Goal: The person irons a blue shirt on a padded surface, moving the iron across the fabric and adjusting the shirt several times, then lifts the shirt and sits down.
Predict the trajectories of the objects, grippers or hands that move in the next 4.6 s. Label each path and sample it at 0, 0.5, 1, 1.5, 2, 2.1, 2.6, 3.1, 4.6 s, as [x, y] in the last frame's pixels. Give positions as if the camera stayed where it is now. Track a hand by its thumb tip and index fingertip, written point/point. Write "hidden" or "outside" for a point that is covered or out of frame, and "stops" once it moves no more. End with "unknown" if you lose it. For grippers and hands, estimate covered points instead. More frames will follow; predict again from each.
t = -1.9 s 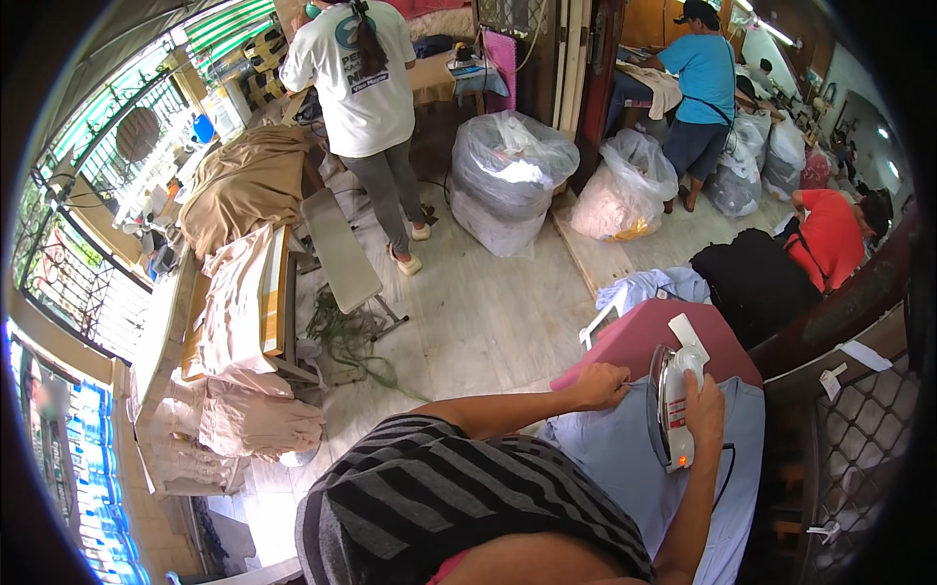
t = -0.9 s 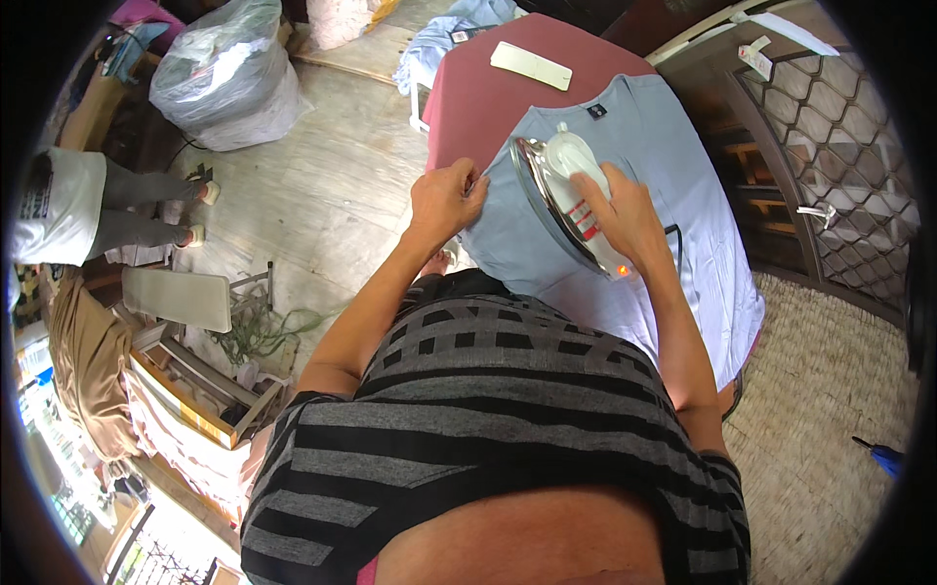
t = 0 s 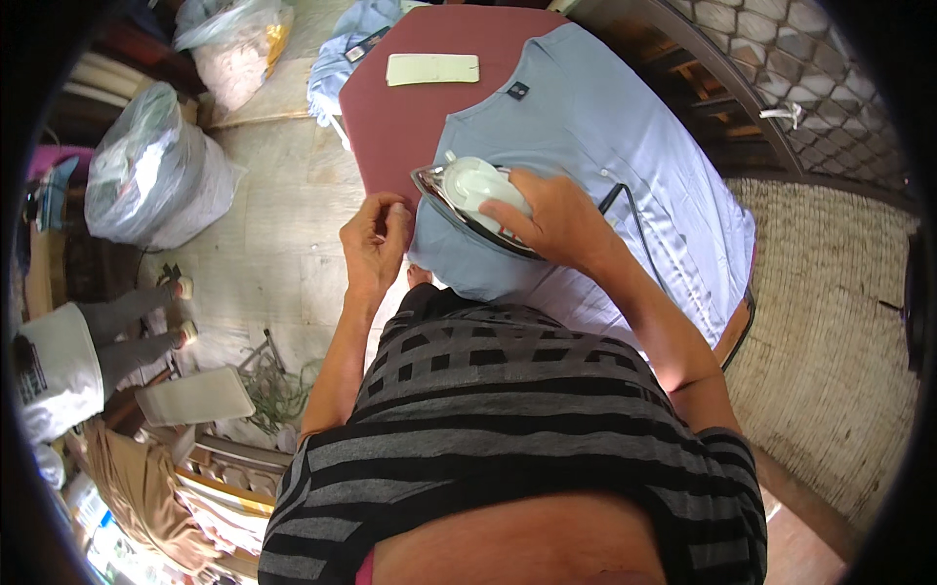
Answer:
white clothes iron: [477, 202] [608, 257] [592, 249] [521, 217] [520, 202] [525, 200] [542, 201] [533, 216] [554, 135]
light blue buttoned shirt: [593, 190] [612, 181] [631, 191] [600, 188] [592, 166] [595, 162] [598, 154] [596, 162] [609, 177]
left hand: [401, 205]/[404, 201] [494, 186]/[501, 145] [517, 99]/[523, 77] [547, 66]/[551, 50] [541, 57]/[543, 49] [540, 58]/[542, 50] [543, 58]/[544, 51] [541, 57]/[543, 51] [538, 53]/[548, 53]
right hand: [489, 207]/[509, 195] [632, 248]/[618, 252] [610, 270]/[602, 272] [543, 216]/[532, 244] [547, 208]/[531, 235] [554, 205]/[535, 232] [573, 206]/[553, 229] [563, 221]/[542, 243] [570, 133]/[570, 139]

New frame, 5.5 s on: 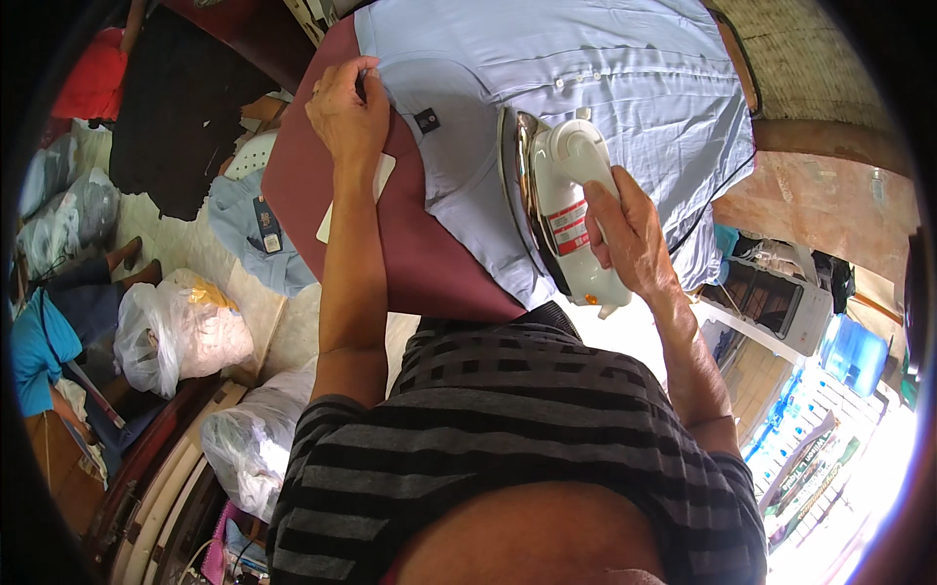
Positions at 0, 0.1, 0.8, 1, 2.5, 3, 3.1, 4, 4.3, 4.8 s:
white clothes iron: [564, 208] [560, 205] [665, 204] [660, 141] [624, 138] [639, 145] [649, 144] [626, 171] [575, 156] [555, 133]
light blue buttoned shirt: [556, 99] [555, 98] [562, 118] [562, 118] [588, 135] [604, 128] [604, 130] [620, 119] [593, 106] [580, 94]
left hand: [373, 71]/[375, 61] [374, 71]/[376, 63] [411, 78]/[396, 52] [494, 129]/[475, 122] [486, 117]/[478, 130] [482, 119]/[472, 133] [482, 119]/[471, 133] [468, 134]/[462, 124] [452, 175]/[448, 160] [444, 179]/[444, 163]
right hand: [587, 188]/[599, 213] [580, 187]/[595, 207] [681, 175]/[679, 193] [667, 121]/[669, 131] [611, 117]/[598, 114] [611, 117]/[605, 113] [620, 116]/[615, 117] [618, 130]/[609, 135] [563, 120]/[560, 129] [550, 91]/[550, 103]

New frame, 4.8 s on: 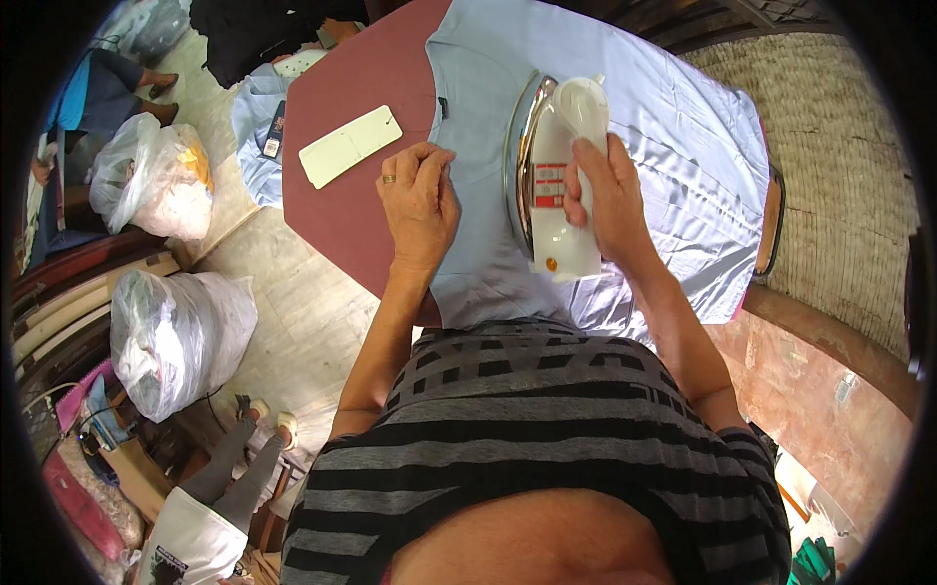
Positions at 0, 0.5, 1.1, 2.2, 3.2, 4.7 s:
white clothes iron: [556, 175] [562, 167] [676, 274] [776, 234] [787, 256] hidden
light blue buttoned shirt: [603, 161] [608, 161] [597, 192] [614, 190] [503, 231] [680, 404]
left hand: [442, 172]/[450, 157] [442, 174]/[450, 160] [492, 169]/[496, 151] [557, 319]/[552, 337] [268, 425]/[264, 368] [711, 326]/[718, 316]
right hand: [576, 141]/[571, 154] [577, 127]/[567, 137] [705, 249]/[689, 248] [790, 206]/[785, 219] [560, 71]/[590, 41] [729, 458]/[730, 453]

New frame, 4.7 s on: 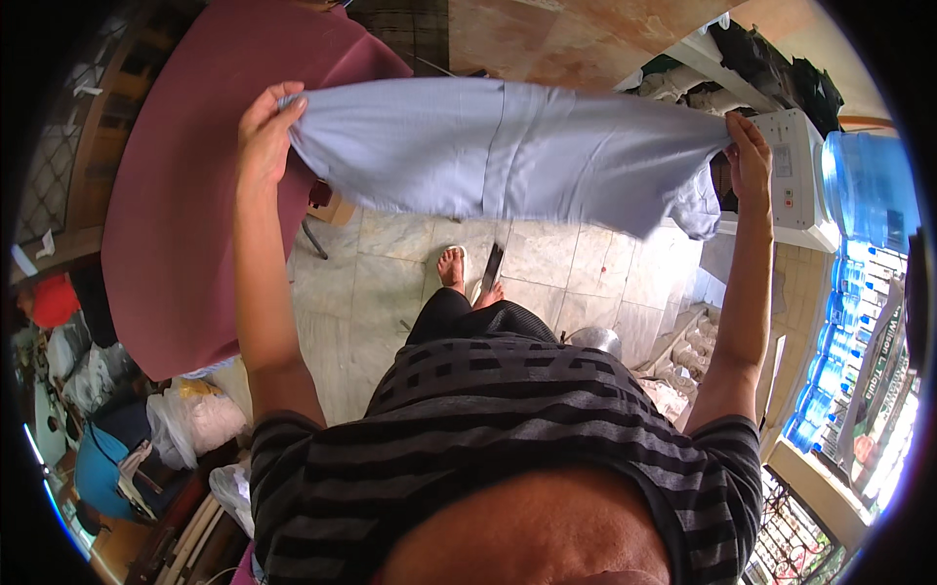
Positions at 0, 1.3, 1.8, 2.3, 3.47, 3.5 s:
light blue buttoned shirt: [505, 149] [495, 157] [492, 160] stops
left hand: [301, 102]/[300, 87] [473, 221]/[473, 196] [503, 242]/[504, 213] [470, 255]/[468, 230] [362, 198]/[346, 191] [363, 194]/[345, 187]
right hand: [731, 117]/[727, 111] [539, 160]/[537, 148] [508, 113]/[508, 111] [491, 122]/[494, 121] [370, 204]/[368, 200] [372, 204]/[371, 201]

